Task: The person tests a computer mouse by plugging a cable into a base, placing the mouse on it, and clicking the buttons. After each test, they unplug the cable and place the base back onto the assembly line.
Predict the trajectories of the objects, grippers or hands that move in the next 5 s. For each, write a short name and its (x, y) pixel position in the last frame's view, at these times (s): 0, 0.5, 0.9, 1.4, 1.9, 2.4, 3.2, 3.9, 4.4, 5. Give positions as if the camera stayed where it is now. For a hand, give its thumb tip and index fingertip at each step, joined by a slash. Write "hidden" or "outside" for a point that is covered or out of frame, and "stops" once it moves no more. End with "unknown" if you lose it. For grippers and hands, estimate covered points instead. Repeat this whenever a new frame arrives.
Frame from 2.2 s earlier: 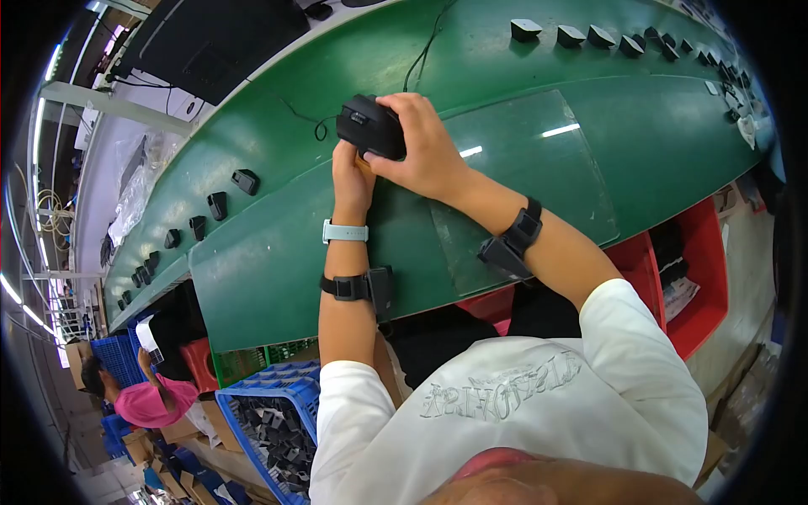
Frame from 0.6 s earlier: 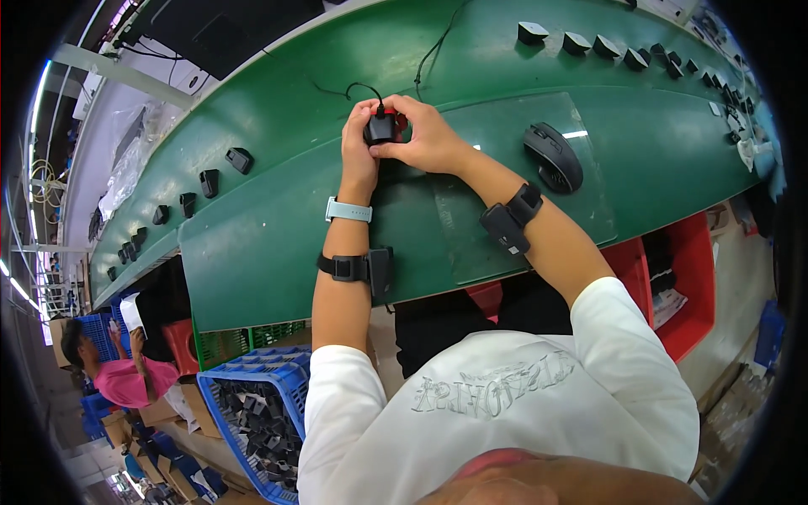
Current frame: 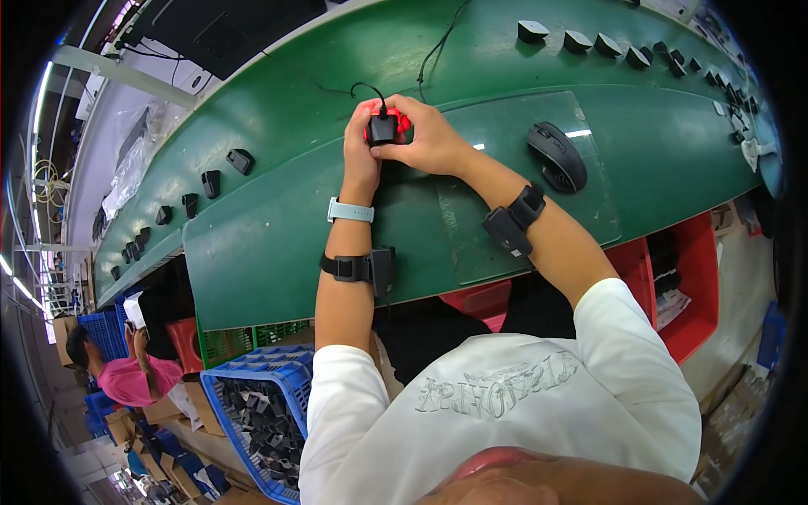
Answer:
black charging cable: (365, 85) (366, 82) (390, 65) (395, 66) (404, 66) (406, 63) (346, 118) (408, 55) (408, 64) (410, 65)
black mouse charging base: (384, 129) (377, 132) (377, 116) (373, 116) (376, 111) (379, 108) (282, 141) stops
black mouse charging base: (533, 33) (533, 33) (533, 33) (533, 33) (533, 33) (533, 33) (538, 28) (387, 116) (382, 103) (401, 112)
left hand: (360, 106)/(381, 102) (347, 105)/(380, 103) (401, 130)/(376, 98) (403, 119)/(370, 96) (396, 115)/(378, 99) (397, 118)/(381, 100) (512, 36)/(496, 10) (356, 104)/(357, 112) (409, 105)/(386, 110) (423, 118)/(398, 109)
right hand: (378, 150)/(379, 109) (376, 137)/(376, 111) (391, 102)/(398, 100) (391, 101)/(400, 100) (394, 97)/(403, 98) (396, 96)/(405, 98) (388, 130)/(382, 115) (404, 80)/(396, 86) (413, 83)/(406, 85) (408, 99)/(410, 100)

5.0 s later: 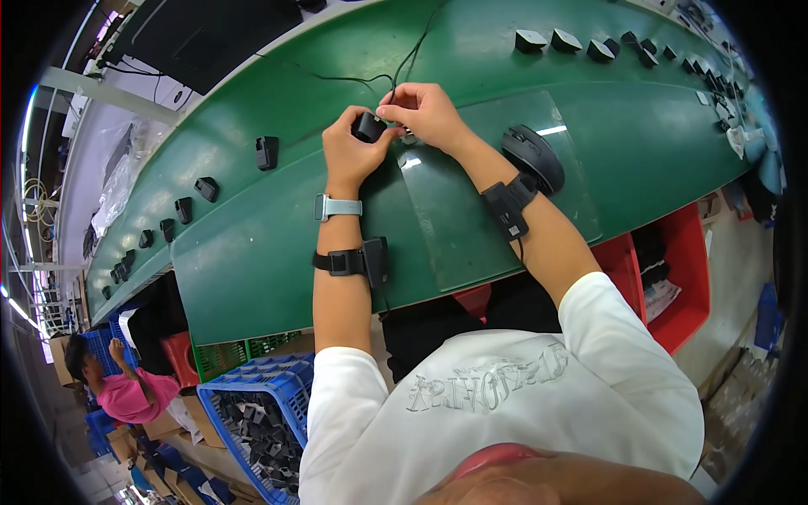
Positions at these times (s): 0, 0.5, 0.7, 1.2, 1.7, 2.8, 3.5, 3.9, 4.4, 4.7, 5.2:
black computer mouse: (534, 158) (534, 158) (534, 158) (488, 128) (415, 100) (384, 102) (521, 142) (541, 158) stops
black charging cable: (380, 76) (375, 78) (360, 75) (343, 68) (337, 77) (336, 90) (341, 65) (352, 66) (363, 70) stops
black mouse charging base: (369, 128) (367, 129) (366, 123) (364, 120) (365, 112) (372, 120) (357, 115) (360, 122) stops
left hand: (396, 128)/(370, 120) (392, 126)/(371, 121) (392, 120)/(371, 112) (342, 96)/(361, 92) (342, 97)/(366, 91) (382, 123)/(384, 95) (338, 101)/(365, 98) (345, 102)/(363, 103) (349, 110)/(362, 114) stops
right hand: (379, 111)/(382, 111) (377, 116)/(383, 116) (396, 127)/(400, 108) (475, 137)/(482, 96) (422, 88)/(416, 68) (373, 127)/(399, 71) (516, 157)/(525, 116) (382, 133)/(394, 95) (364, 134)/(374, 120) (362, 141)/(370, 121) (362, 136)/(369, 115)

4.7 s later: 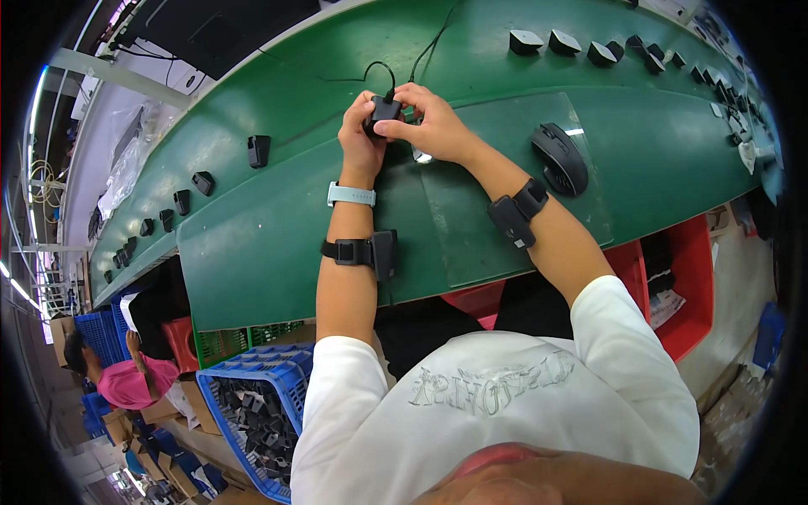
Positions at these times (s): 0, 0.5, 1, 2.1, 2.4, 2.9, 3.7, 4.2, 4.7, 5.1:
black computer mouse: (561, 159) (561, 159) (561, 159) (561, 159) (561, 159) (561, 159) (561, 159) (561, 159) (561, 159) (548, 132)
black charging cable: (379, 63) (378, 62) (395, 64) (250, 144) (389, 39) (418, 43) (409, 53) (411, 56) (385, 62) (358, 55)
black mouse charging base: (383, 116) (383, 116) (392, 121) (267, 158) (269, 151) stops
black mouse charging base: (525, 43) (525, 43) (525, 43) (525, 43) (499, 48) (456, 60) (393, 113) (395, 114) (389, 120) (378, 105)
left hand: (366, 101)/(379, 106) (365, 100)/(376, 106) (380, 102)/(390, 109) (387, 95)/(399, 89) (385, 111)/(386, 107) (395, 107)/(392, 98) (372, 109)/(371, 109) (376, 107)/(375, 109) (373, 91)/(406, 96) (356, 87)/(389, 76)
right hand: (380, 131)/(389, 111) (380, 126)/(387, 105) (398, 96)/(403, 95) (288, 133)/(294, 126) (425, 47)/(434, 37) (449, 67)/(461, 69) (410, 91)/(410, 85) (408, 93)/(409, 93) (431, 110)/(438, 83) (539, 143)/(546, 109)

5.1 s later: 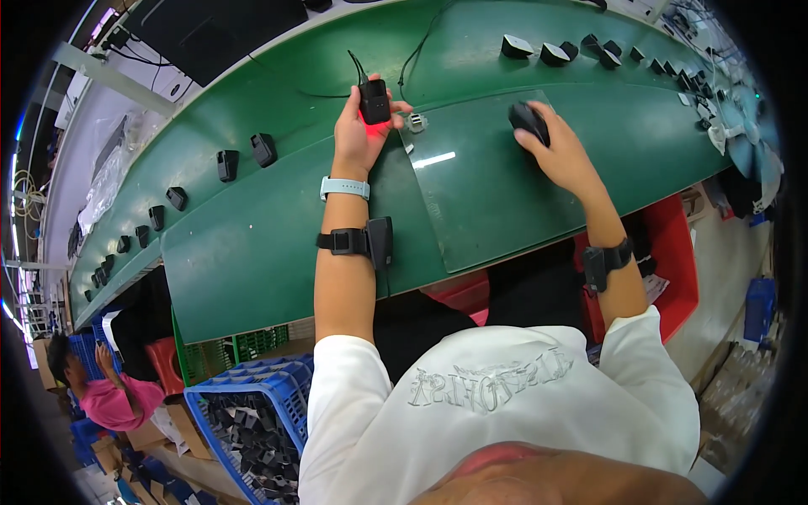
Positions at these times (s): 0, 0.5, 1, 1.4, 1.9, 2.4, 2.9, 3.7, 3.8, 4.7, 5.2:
black computer mouse: (529, 125) (414, 91) (411, 96) (412, 87) (408, 83) (403, 81) (401, 84) (537, 135) stops
black charging cable: (353, 57) (347, 61) (346, 69) (340, 68) (348, 64) (340, 73) (335, 84) (337, 70) (345, 68) (360, 72) (361, 74)
black mouse charging base: (374, 101) (373, 97) (376, 99) (386, 104) (388, 102) (380, 100) (377, 107) (363, 116) (370, 112) (376, 117) (379, 116)
left hand: (351, 87)/(381, 77) (348, 90)/(376, 86) (337, 90)/(376, 87) (378, 90)/(373, 83) (367, 89)/(375, 76) (368, 95)/(375, 83) (372, 100)/(376, 82) (344, 88)/(358, 86) (355, 90)/(361, 85) (367, 101)/(369, 94) (360, 99)/(369, 94)
right hand: (522, 135)/(526, 105) (425, 76)/(405, 71) (419, 87)/(403, 75) (404, 98)/(422, 55) (394, 109)/(425, 63) (394, 113)/(420, 64) (393, 112)/(417, 61) (396, 127)/(404, 77) (369, 130)/(375, 90) (370, 140)/(369, 106) (371, 140)/(370, 107)

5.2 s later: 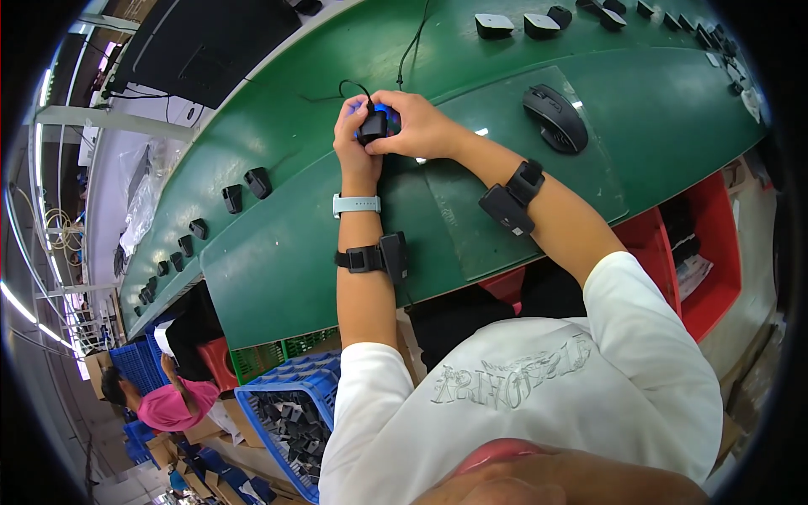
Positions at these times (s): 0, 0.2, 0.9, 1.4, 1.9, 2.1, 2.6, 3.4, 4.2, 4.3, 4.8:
black charging cable: (350, 82) (354, 80) (351, 77) (372, 60) (328, 59) (264, 105) (370, 33) (369, 85) (396, 52) (391, 53) (380, 67)
black mouse charging base: (374, 126) (371, 125) (369, 123) (375, 116) (329, 97) (268, 153) (270, 170) stops
black mouse charging base: (494, 25) (494, 25) (494, 25) (494, 25) (494, 25) (494, 25) (494, 25) (385, 96) (387, 117) stops
left hand: (355, 108)/(365, 99) (343, 105)/(364, 97) (337, 103)/(360, 99) (354, 98)/(374, 101) (342, 102)/(359, 100) (370, 101)/(375, 97) (376, 100)/(379, 99) (385, 105)/(394, 90) (391, 137)/(396, 95) (390, 138)/(398, 99) (385, 138)/(390, 109)
right hand: (371, 151)/(366, 115) (370, 149)/(369, 116) (368, 143)/(364, 110) (393, 78)/(395, 82) (343, 90)/(343, 91) (273, 148)/(276, 141) (393, 48)/(396, 38) (396, 114)/(398, 116) (401, 90)/(400, 90) (401, 93)/(402, 91) (399, 102)/(402, 98)

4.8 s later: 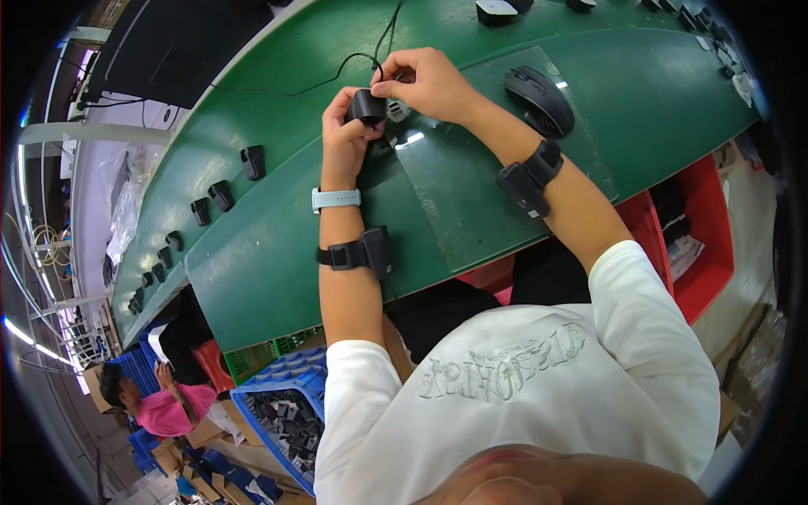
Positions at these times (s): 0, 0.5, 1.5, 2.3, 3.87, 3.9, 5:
black computer mouse: (539, 101) (531, 96) (371, 78) (370, 80) (549, 104) stops
black charging cable: (359, 54) (325, 41) (311, 92) (306, 94) (339, 58) stops
black mouse charging base: (367, 107) (355, 87) (356, 108) (352, 113) (367, 103) stops
left hand: (366, 126)/(370, 97) (336, 92)/(341, 63) (368, 106)/(358, 74) (362, 112)/(357, 80) (341, 91)/(357, 80) (341, 91)/(357, 80) (325, 94)/(355, 78)
right hand: (379, 88)/(383, 84) (531, 110)/(529, 66) (379, 106)/(386, 50) (370, 117)/(383, 54) (355, 131)/(358, 91) stops

